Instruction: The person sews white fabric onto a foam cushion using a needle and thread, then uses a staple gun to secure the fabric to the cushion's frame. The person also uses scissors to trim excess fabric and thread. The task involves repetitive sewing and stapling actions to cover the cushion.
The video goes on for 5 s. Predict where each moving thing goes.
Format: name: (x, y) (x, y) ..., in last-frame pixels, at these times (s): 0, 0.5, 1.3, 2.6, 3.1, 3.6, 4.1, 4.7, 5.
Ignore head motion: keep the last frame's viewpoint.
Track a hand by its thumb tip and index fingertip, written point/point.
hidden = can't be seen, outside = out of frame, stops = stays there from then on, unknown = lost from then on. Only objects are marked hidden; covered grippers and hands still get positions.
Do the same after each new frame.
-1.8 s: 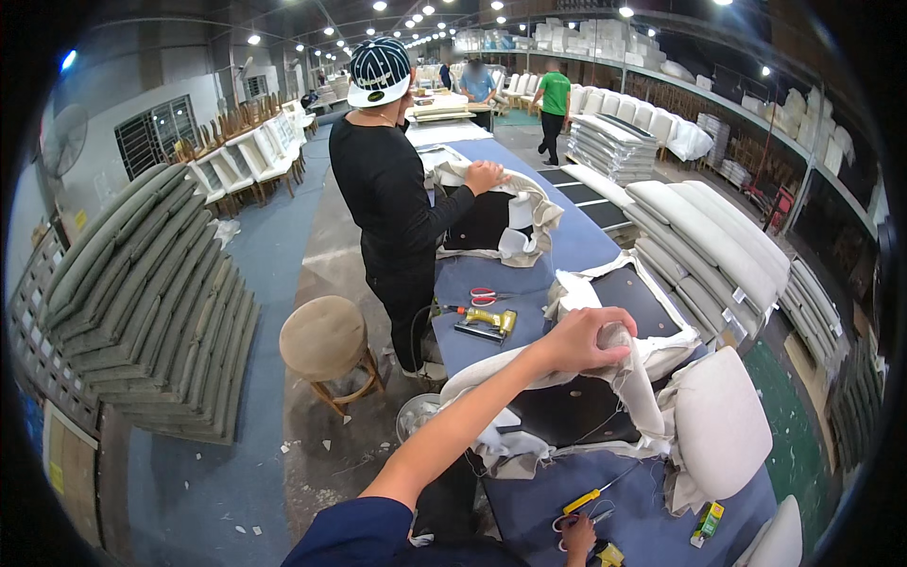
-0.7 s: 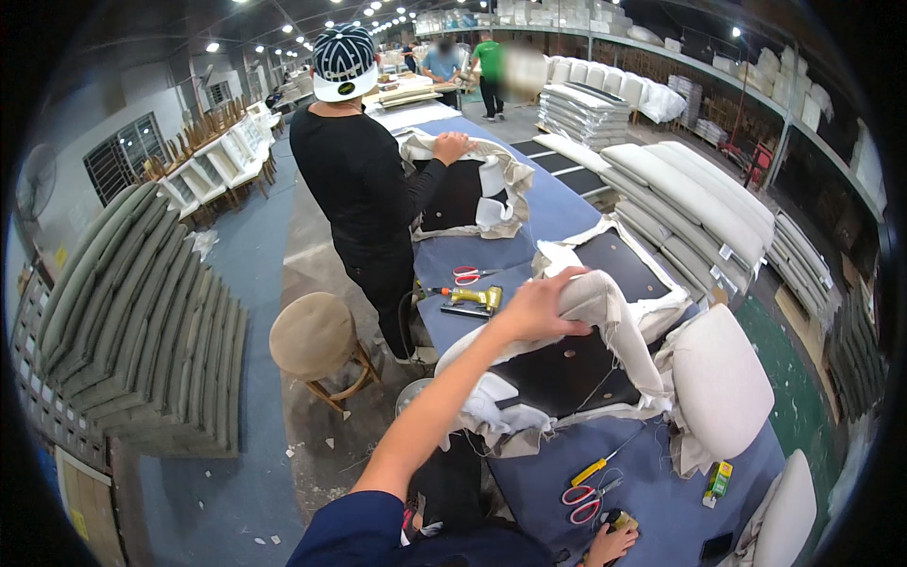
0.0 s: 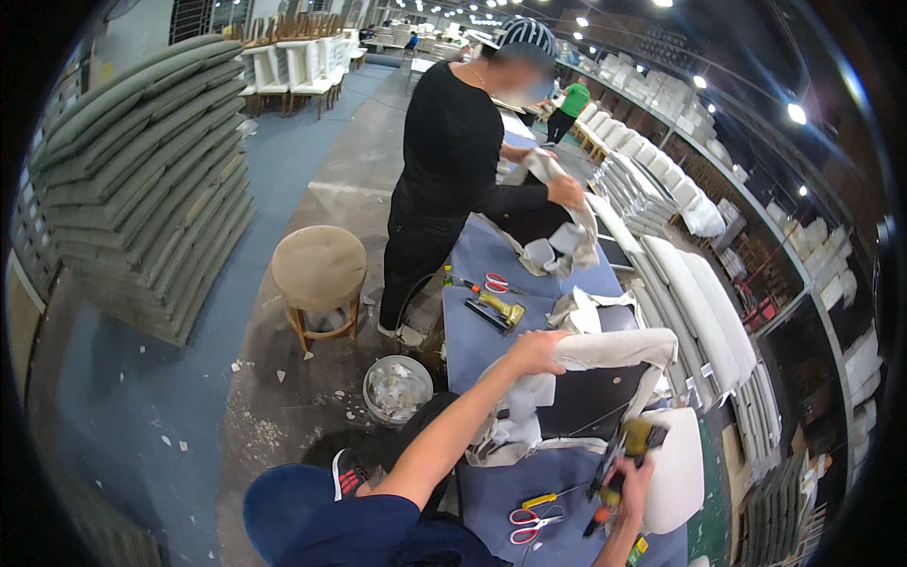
seat cushion with loose white fabric and black base: (578, 394) (586, 398) (593, 410) (635, 404) (600, 386) stops
yellow and black staple gun: (626, 461) (517, 219) (626, 545) outside stops
long yellow-handled screwdriver: (550, 496) (550, 496) (550, 496) (550, 496) (561, 498) (615, 467) (537, 522) (543, 515) (530, 520)
left hand: (561, 373)/(568, 339) (567, 381)/(573, 344) (556, 403)/(570, 366) (651, 377)/(661, 369) (634, 360)/(643, 349) (626, 352)/(636, 345) (625, 360)/(636, 341) (622, 349)/(632, 331) (621, 350)/(632, 331)
right hand: (620, 460)/(628, 451) (500, 215)/(525, 226) (601, 554)/(611, 544) (517, 504)/(542, 504) (546, 507)/(559, 500) (596, 469)/(610, 457) (518, 527)/(527, 526) (533, 518)/(530, 519) (520, 524)/(514, 526)

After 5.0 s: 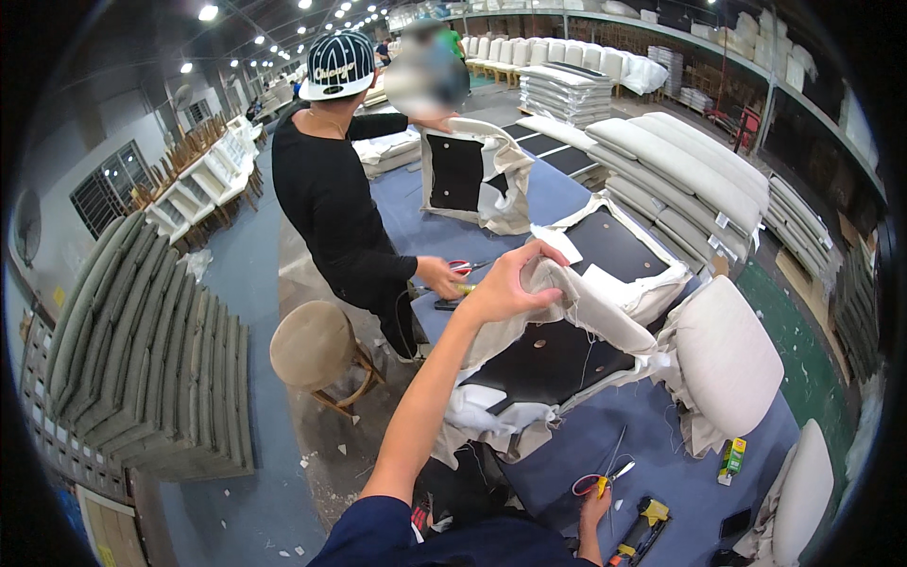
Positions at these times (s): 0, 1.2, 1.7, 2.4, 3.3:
long yellow-handled screwdriver: (607, 475) (617, 366) (647, 371) (600, 353) (596, 360)
left hand: (555, 295)/(559, 265) (557, 303)/(567, 271) (567, 311)/(570, 273) (555, 300)/(560, 270) (562, 312)/(566, 274)
right hand: (598, 483)/(594, 487) (635, 411)/(647, 382) (664, 419)/(672, 390) (602, 382)/(611, 364) (588, 384)/(595, 375)

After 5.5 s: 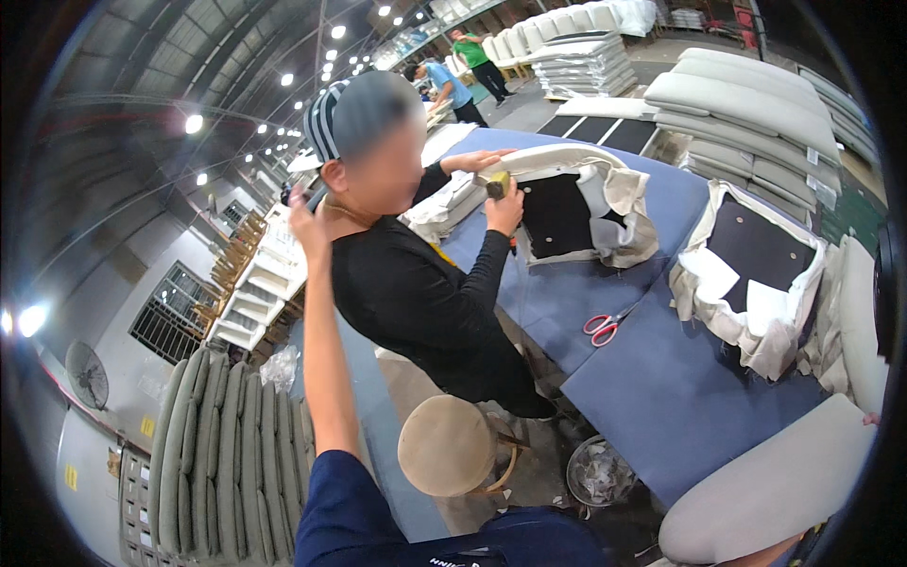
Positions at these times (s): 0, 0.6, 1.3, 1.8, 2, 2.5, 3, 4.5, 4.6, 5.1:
seat cushion with loose white fabric and black base: (772, 489) (788, 467) (766, 494) (728, 498) (725, 492) (722, 470) (716, 461) (811, 482) (813, 483) (826, 482)
long yellow-handled screwdriver: hidden hidden hidden hidden hidden hidden hidden (818, 489) hidden (829, 447)
left hand: (291, 201)/(295, 190) (556, 446)/(555, 437) (558, 478)/(554, 471) (405, 249)/(399, 238) (419, 228)/(411, 222) (428, 341)/(429, 342) (661, 496)/(659, 446) (823, 437)/(830, 396) (826, 441)/(836, 399) (842, 439)/(854, 395)

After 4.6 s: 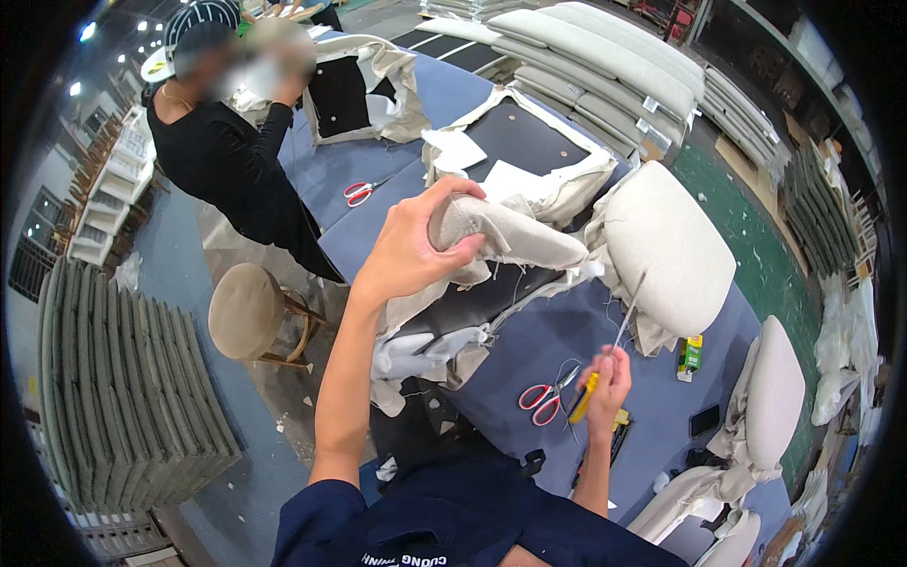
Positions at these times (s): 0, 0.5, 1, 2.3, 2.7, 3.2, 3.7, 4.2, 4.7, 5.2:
seat cushion with loose white fabric and black base: (468, 291) (500, 302) (512, 304) (487, 332) (479, 340) (514, 344) (523, 338) (529, 301) (524, 251) (498, 229)
long yellow-handled screwdriver: (604, 361) (559, 301) (557, 307) (529, 376) (574, 386) (587, 405) (566, 400) stops
left hand: (471, 242)/(475, 200) (510, 253)/(520, 209) (528, 267)/(537, 221) (555, 280)/(568, 239) (537, 291)/(554, 239) (502, 353)/(507, 297) (521, 352)/(529, 268) (603, 253)/(598, 253) (576, 202)/(573, 209) (507, 156)/(502, 141)
right hand: (597, 357)/(594, 351) (562, 321)/(566, 301) (552, 321)/(562, 304) (548, 328)/(538, 374) (616, 340)/(584, 378) (585, 389)/(580, 397) (581, 336)/(589, 310) (581, 269)/(600, 264) (575, 229)/(588, 229) (536, 219)/(554, 222)

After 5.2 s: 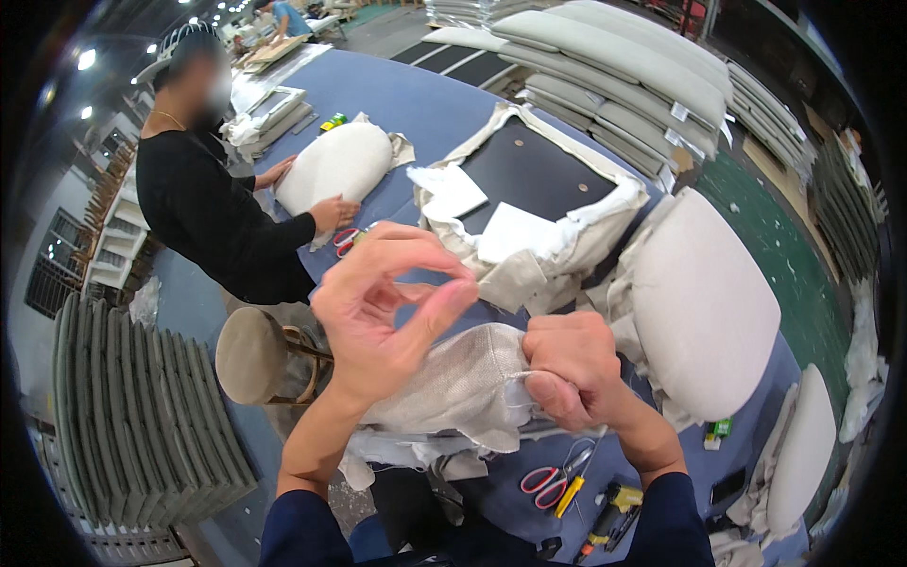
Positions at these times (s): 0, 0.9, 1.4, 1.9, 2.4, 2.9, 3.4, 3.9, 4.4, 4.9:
seat cushion with loose white fabric and black base: (453, 397) (460, 348) (486, 478) (523, 558) (528, 511) (505, 498) (506, 504) (499, 505) (431, 502) (411, 524)
yellow and black staple gun: (615, 517) (615, 517) (615, 517) (615, 517) (615, 517) (615, 517) (617, 525) (637, 560) outside outside
small blue piece: hidden hidden hidden hidden hidden hidden hidden (620, 492) (643, 488) (675, 482)
left hand: (463, 283)/(455, 257) (486, 352)/(493, 295) (511, 507)/(547, 424) (518, 566)/(565, 535) (489, 471)/(515, 407) (499, 419)/(515, 365) (549, 420)/(564, 379) (547, 420)/(562, 385) (596, 495)/(606, 463) (544, 549)/(573, 533)
right hand: (515, 378)/(545, 378) (509, 341)/(537, 348) (537, 487)/(576, 491) (519, 566)/outside (614, 493)/(615, 492) (567, 476)/(580, 473) (595, 513)/(624, 507) (627, 531)/(647, 522) (630, 490)/(633, 479) (673, 477)/(673, 480)

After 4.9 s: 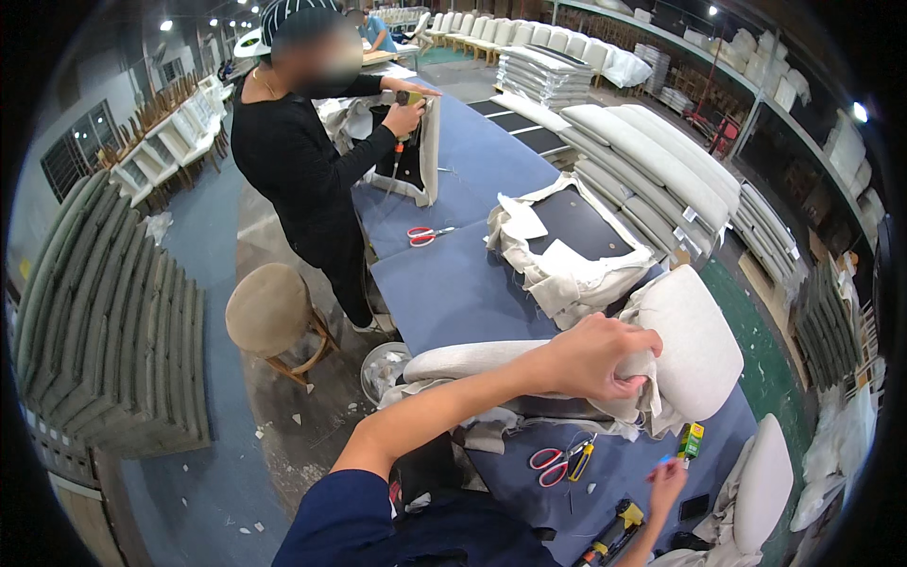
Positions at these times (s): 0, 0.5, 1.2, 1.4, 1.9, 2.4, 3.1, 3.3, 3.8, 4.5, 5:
seat cushion with loose white fabric and black base: (531, 386) (533, 400) (581, 406) (579, 408) (573, 404) (535, 392) (552, 381) (563, 365) (604, 302) (606, 293) (609, 326)
small blue piece: (665, 461) (668, 398) (659, 394) (656, 392) (638, 397) (592, 493) stops
left hand: (634, 381)/(653, 357) (619, 401)/(668, 323) (615, 415)/(658, 352) (614, 415)/(658, 350) (609, 421)/(652, 351) (623, 397)/(651, 355) (658, 366)/(656, 339) (659, 314)/(656, 320) (641, 264)/(636, 287) (621, 310)/(631, 276) (624, 345)/(637, 307)
right hand: (660, 464)/(660, 466) (665, 397)/(669, 379) (653, 390)/(660, 355) (649, 388)/(659, 349) (634, 391)/(636, 362) (615, 484)/(613, 488) (659, 368)/(665, 357) (647, 340)/(651, 344) (639, 286)/(638, 310) (621, 302)/(640, 314) (621, 342)/(647, 354)

